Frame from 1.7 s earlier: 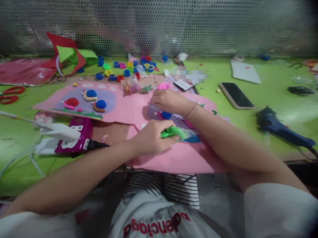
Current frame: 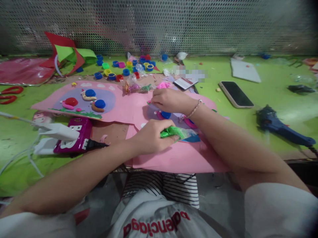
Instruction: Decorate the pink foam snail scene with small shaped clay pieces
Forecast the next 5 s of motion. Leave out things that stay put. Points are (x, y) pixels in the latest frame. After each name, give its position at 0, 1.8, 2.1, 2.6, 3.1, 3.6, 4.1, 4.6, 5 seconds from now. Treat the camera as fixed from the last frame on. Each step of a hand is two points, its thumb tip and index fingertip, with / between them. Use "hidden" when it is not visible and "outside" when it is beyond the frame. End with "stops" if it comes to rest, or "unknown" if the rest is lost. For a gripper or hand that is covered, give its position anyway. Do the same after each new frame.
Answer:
small plastic bag of green clay: (173, 133) (173, 133) (173, 133) (173, 133) (173, 133) (172, 131) (172, 131) (165, 118) (164, 118)
left hand: (177, 137)/(172, 137) (177, 137)/(172, 137) (177, 137)/(172, 137) (177, 137)/(172, 137) (177, 137)/(172, 137) (177, 135)/(171, 136) (177, 135)/(170, 136) (171, 121)/(165, 123) (168, 122)/(165, 124)
right hand: (154, 103)/(154, 106) (155, 103)/(160, 107) (153, 105)/(161, 108) (155, 105)/(164, 107) (154, 104)/(164, 107) (155, 104)/(164, 107) (155, 102)/(161, 107) (180, 106)/(183, 112) (181, 115)/(175, 119)

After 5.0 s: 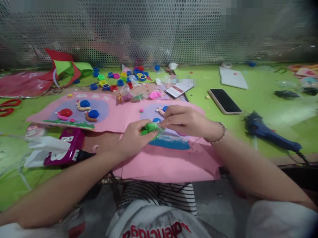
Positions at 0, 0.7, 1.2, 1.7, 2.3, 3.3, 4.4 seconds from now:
small plastic bag of green clay: (151, 128) (152, 132) (154, 134) (155, 133) (157, 137) (159, 139) (160, 141)
left hand: (156, 131)/(154, 133) (158, 135)/(155, 136) (161, 138)/(157, 137) (160, 137)/(157, 137) (162, 140)/(157, 141) (163, 142)/(158, 143) (164, 144)/(159, 144)
right hand: (165, 125)/(161, 129) (163, 129)/(163, 129) (166, 133)/(168, 130) (163, 130)/(169, 134) (164, 106)/(169, 112) (147, 109)/(146, 109) (140, 113)/(147, 114)

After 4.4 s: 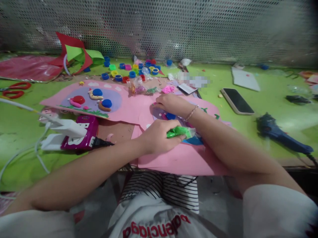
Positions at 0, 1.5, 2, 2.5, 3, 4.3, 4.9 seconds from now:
small plastic bag of green clay: (179, 133) (179, 132) (178, 132) (179, 131) (179, 132) (179, 132) (174, 128)
left hand: (184, 136)/(178, 136) (183, 136)/(179, 135) (183, 135)/(178, 135) (182, 135)/(177, 135) (182, 135)/(178, 135) (183, 135)/(177, 135) (179, 131)/(174, 131)
right hand: (153, 106)/(159, 107) (158, 104)/(161, 109) (163, 102)/(164, 107) (160, 105)/(160, 110) (161, 105)/(158, 109) (168, 96)/(161, 99) (194, 95)/(186, 95)

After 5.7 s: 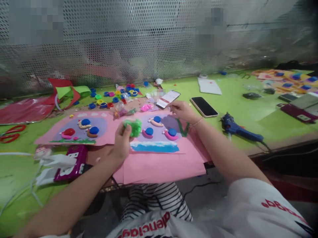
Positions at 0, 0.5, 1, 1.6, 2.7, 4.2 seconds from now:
small plastic bag of green clay: (133, 127) (163, 173) (145, 139) (144, 144) (153, 144) (155, 144)
magenta power strip with white plugs: (71, 163) (71, 163) (71, 163) (71, 163) (59, 170) (70, 165)
pink foam snail scene: (118, 130) (118, 130) (118, 130) (118, 130) (122, 131) (125, 127)
left hand: (130, 124)/(131, 126) (160, 174)/(158, 166) (147, 137)/(144, 142) (146, 145)/(145, 148) (91, 148)/(95, 148) (102, 147)/(99, 142)
right hand: (173, 109)/(166, 109) (174, 109)/(167, 109) (155, 133)/(147, 130) (158, 139)/(152, 142) (160, 141)/(156, 141) (160, 143)/(157, 142)

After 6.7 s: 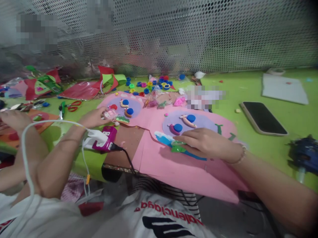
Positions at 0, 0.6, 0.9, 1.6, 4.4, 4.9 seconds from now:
dark blue hot glue gun: (306, 154) (306, 154) (306, 154) (306, 154) outside outside
right hand: (183, 146)/(175, 139) (183, 146)/(175, 139) (183, 146)/(175, 139) (183, 146)/(174, 139) outside outside

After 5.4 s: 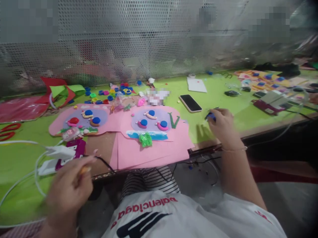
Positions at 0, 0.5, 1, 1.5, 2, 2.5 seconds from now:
small plastic bag of green clay: (145, 139) (142, 140) (143, 141) (146, 147) stops
left hand: (82, 170)/(88, 159) (137, 129)/(135, 135) (141, 137)/(136, 143) (143, 143)/(138, 146) stops
right hand: (208, 117)/(207, 111) (144, 146)/(140, 133) (144, 130)/(138, 131) (140, 117)/(132, 119) (139, 116)/(135, 119) (140, 118)/(136, 120)

